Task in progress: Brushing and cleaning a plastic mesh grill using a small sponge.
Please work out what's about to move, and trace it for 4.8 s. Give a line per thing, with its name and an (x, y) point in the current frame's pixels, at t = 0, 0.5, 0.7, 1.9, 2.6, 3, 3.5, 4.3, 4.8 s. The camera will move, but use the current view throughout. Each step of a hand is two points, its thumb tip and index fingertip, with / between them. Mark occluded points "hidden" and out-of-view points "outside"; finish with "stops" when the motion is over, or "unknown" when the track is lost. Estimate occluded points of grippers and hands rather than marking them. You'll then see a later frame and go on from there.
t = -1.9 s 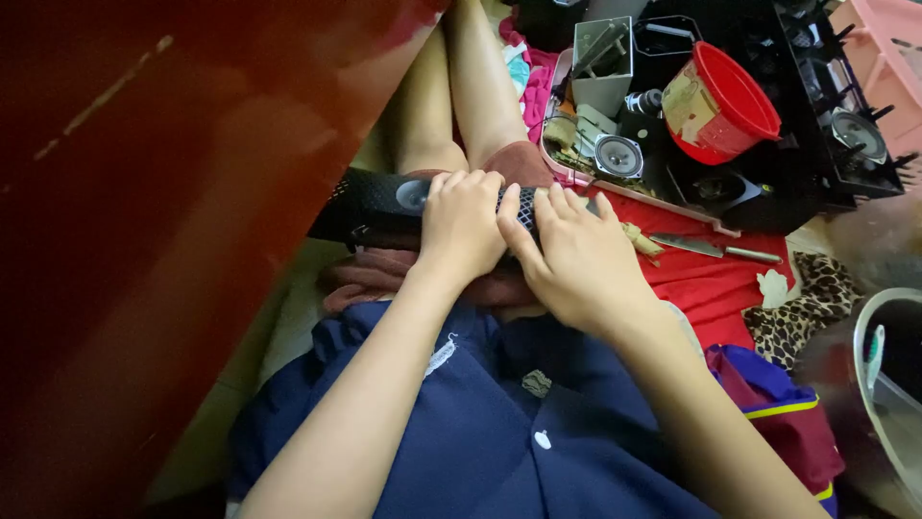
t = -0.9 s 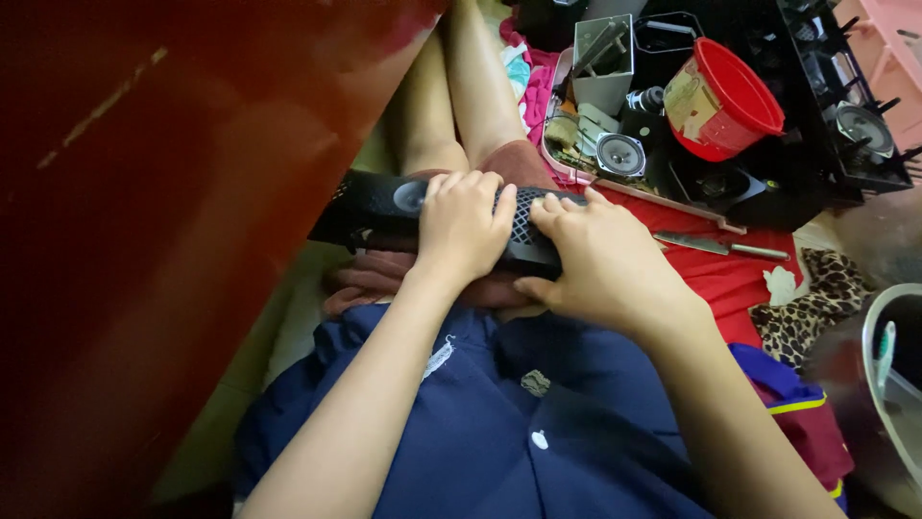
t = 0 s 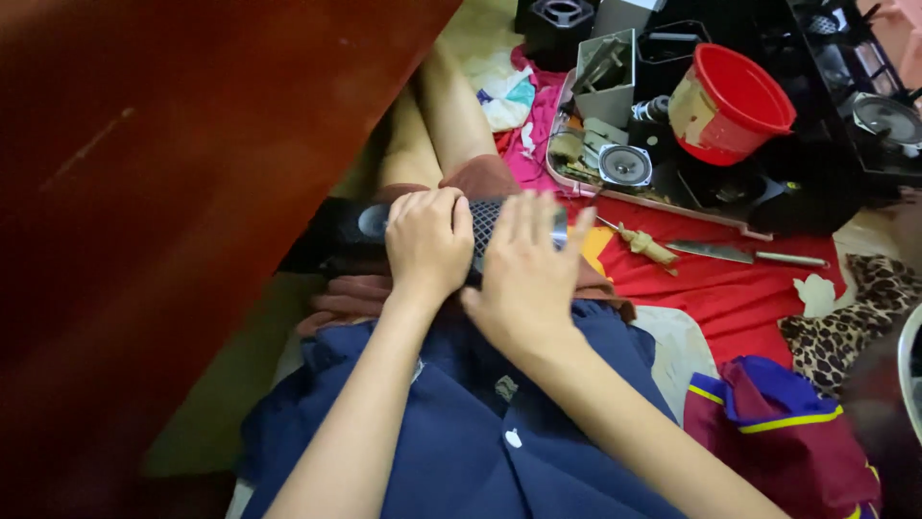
small yellow-green sponge: hidden (542, 224) (520, 214) hidden (521, 218) (508, 211) hidden hidden (499, 209)
left hand: (462, 200)/(460, 205) (467, 192)/(465, 201) (468, 200)/(465, 202) (466, 199)/(465, 200) (468, 202)/(467, 203) (467, 204)/(462, 200) (495, 214)/(501, 203) (553, 273)/(544, 218) (534, 265)/(514, 210)
right hand: (472, 296)/(513, 201) (461, 307)/(507, 219) (465, 310)/(488, 213) (467, 304)/(502, 242) (474, 321)/(487, 219) (470, 315)/(485, 215) (490, 295)/(501, 186) (504, 278)/(521, 178) (508, 278)/(510, 192)

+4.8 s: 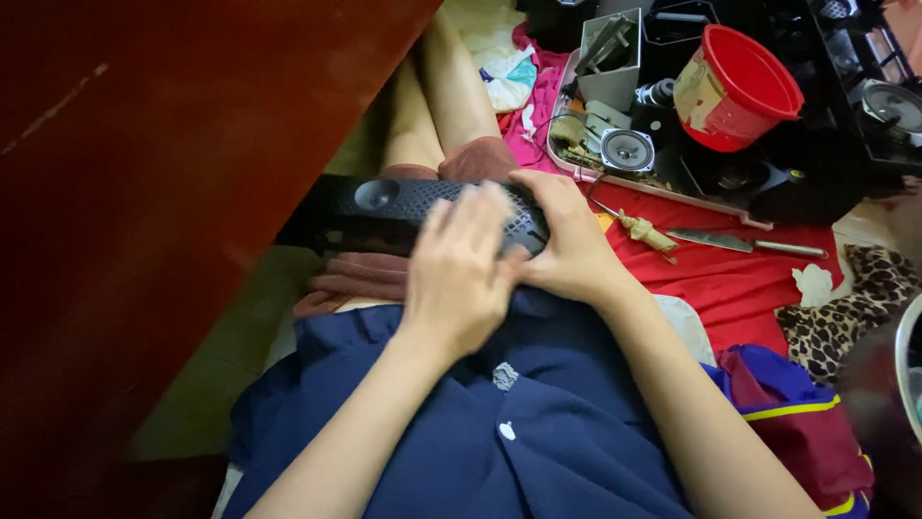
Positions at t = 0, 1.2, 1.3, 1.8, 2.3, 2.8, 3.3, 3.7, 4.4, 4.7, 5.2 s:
small yellow-green sponge: (497, 193) (520, 196) (540, 206) (451, 185) (520, 199) (532, 212) (438, 191) (506, 204) (499, 199) (434, 186) (472, 199)
left hand: (532, 251)/(512, 195) (545, 258)/(530, 195) (561, 264)/(545, 198) (483, 214)/(454, 174) (532, 244)/(531, 195) (549, 271)/(541, 212) (487, 214)/(447, 182) (539, 247)/(512, 202) (537, 237)/(515, 203) (476, 211)/(450, 191) (505, 243)/(489, 206)
right hand: (506, 266)/(509, 176) (515, 267)/(538, 170) stops

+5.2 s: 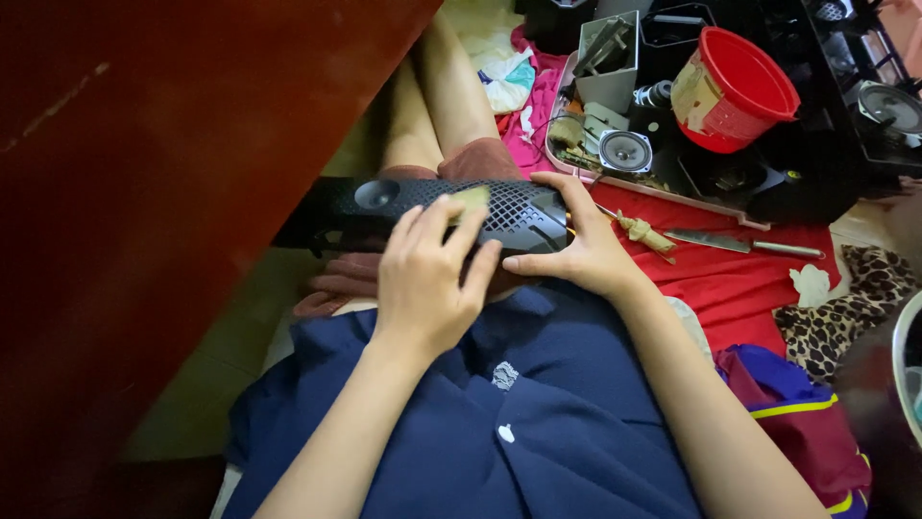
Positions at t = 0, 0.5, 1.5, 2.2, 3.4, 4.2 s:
small yellow-green sponge: (471, 200) (525, 204) (464, 187) (427, 178) (500, 177) (459, 171)
left hand: (504, 244)/(488, 207) (552, 261)/(538, 212) (495, 206)/(482, 194) (468, 191)/(439, 175) (544, 210)/(515, 177) (494, 185)/(473, 167)

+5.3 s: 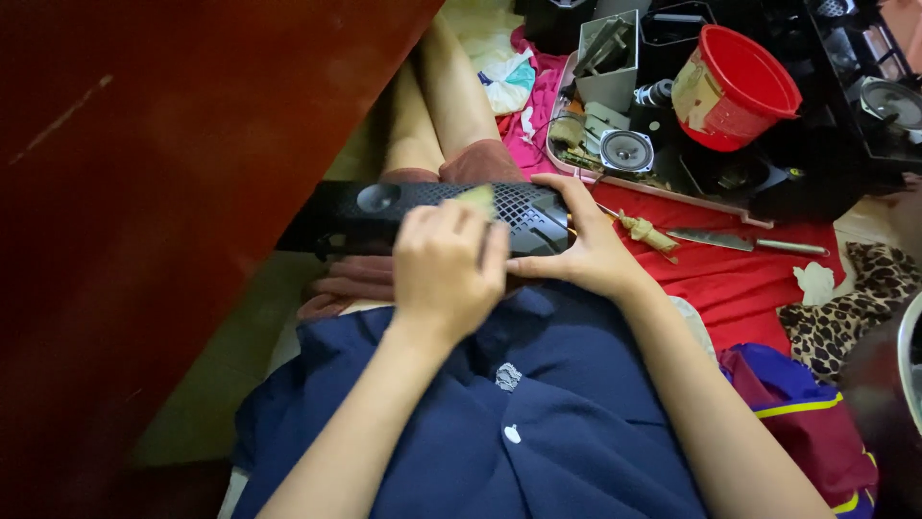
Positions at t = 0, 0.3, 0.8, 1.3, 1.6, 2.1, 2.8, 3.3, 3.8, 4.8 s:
small yellow-green sponge: (477, 202) (482, 183) (479, 199) (475, 194) (424, 193) (435, 207) (380, 201) (386, 199) stops
left hand: (507, 227)/(488, 223) (516, 216)/(494, 187) (524, 234)/(489, 207) (507, 234)/(488, 202) (450, 219)/(436, 196) (467, 259)/(446, 216) (411, 228)/(387, 204) (417, 225)/(388, 201) (423, 222)/(388, 203) (434, 219)/(391, 203)

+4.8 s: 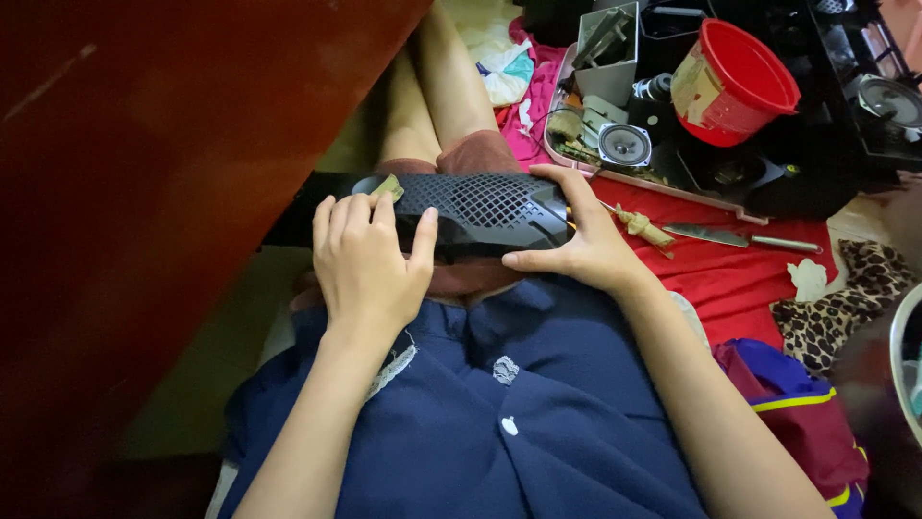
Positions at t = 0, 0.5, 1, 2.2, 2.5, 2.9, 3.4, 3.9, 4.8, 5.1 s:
small yellow-green sponge: (388, 190) (388, 186) (389, 186) (412, 176) (417, 173) (417, 171) (424, 169) (485, 175) (524, 195) (472, 177)
left hand: (434, 210)/(391, 194) (441, 212)/(388, 194) (432, 206)/(391, 187) (451, 178)/(417, 169) (451, 188)/(420, 170) (456, 186)/(419, 166) (457, 176)/(428, 172) (514, 188)/(491, 177) (544, 216)/(531, 196) (482, 183)/(478, 184)

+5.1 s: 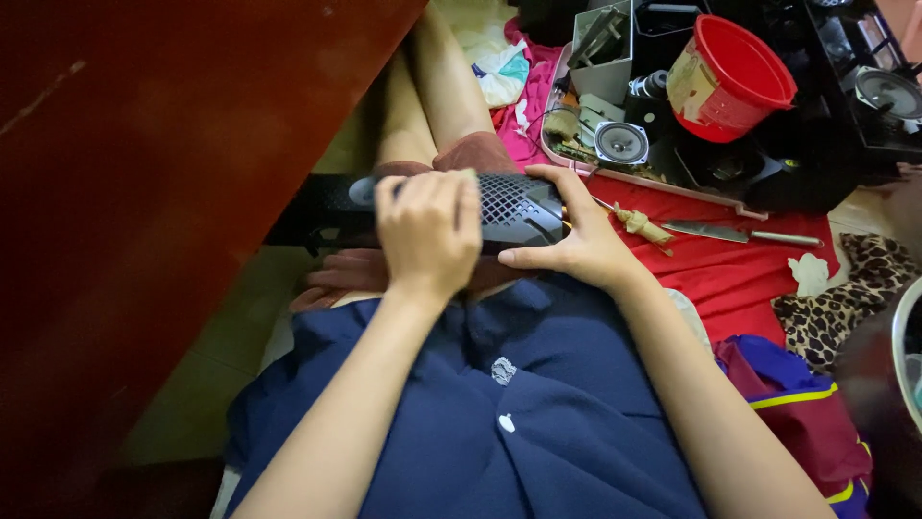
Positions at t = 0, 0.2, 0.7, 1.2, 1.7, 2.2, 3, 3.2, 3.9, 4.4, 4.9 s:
black plastic mesh grill housing: (418, 212) (419, 212) (417, 209) (414, 210) (415, 213) (440, 208) (440, 192) (438, 193) (423, 195) stops
small yellow-green sponge: (467, 176) (475, 180) (465, 173) (526, 181) (470, 178) (469, 170) (481, 162) (455, 164) (460, 158) (450, 161) (511, 176)
left hand: (476, 181)/(473, 183) (485, 190)/(480, 197) (470, 181)/(469, 178) (543, 219)/(527, 176) (482, 192)/(479, 175) (473, 188)/(474, 175) (481, 199)/(481, 167) (456, 197)/(455, 168) (479, 205)/(463, 157) (464, 183)/(455, 155) (516, 212)/(516, 176)
right hand: (504, 262)/(526, 168) (505, 260)/(525, 169) (504, 258)/(523, 164) (510, 249)/(524, 166) (501, 261)/(521, 170) (508, 262)/(538, 144) (499, 246)/(521, 130) (495, 248)/(516, 134) (492, 246)/(504, 137) (479, 247)/(501, 141) (484, 233)/(501, 139)

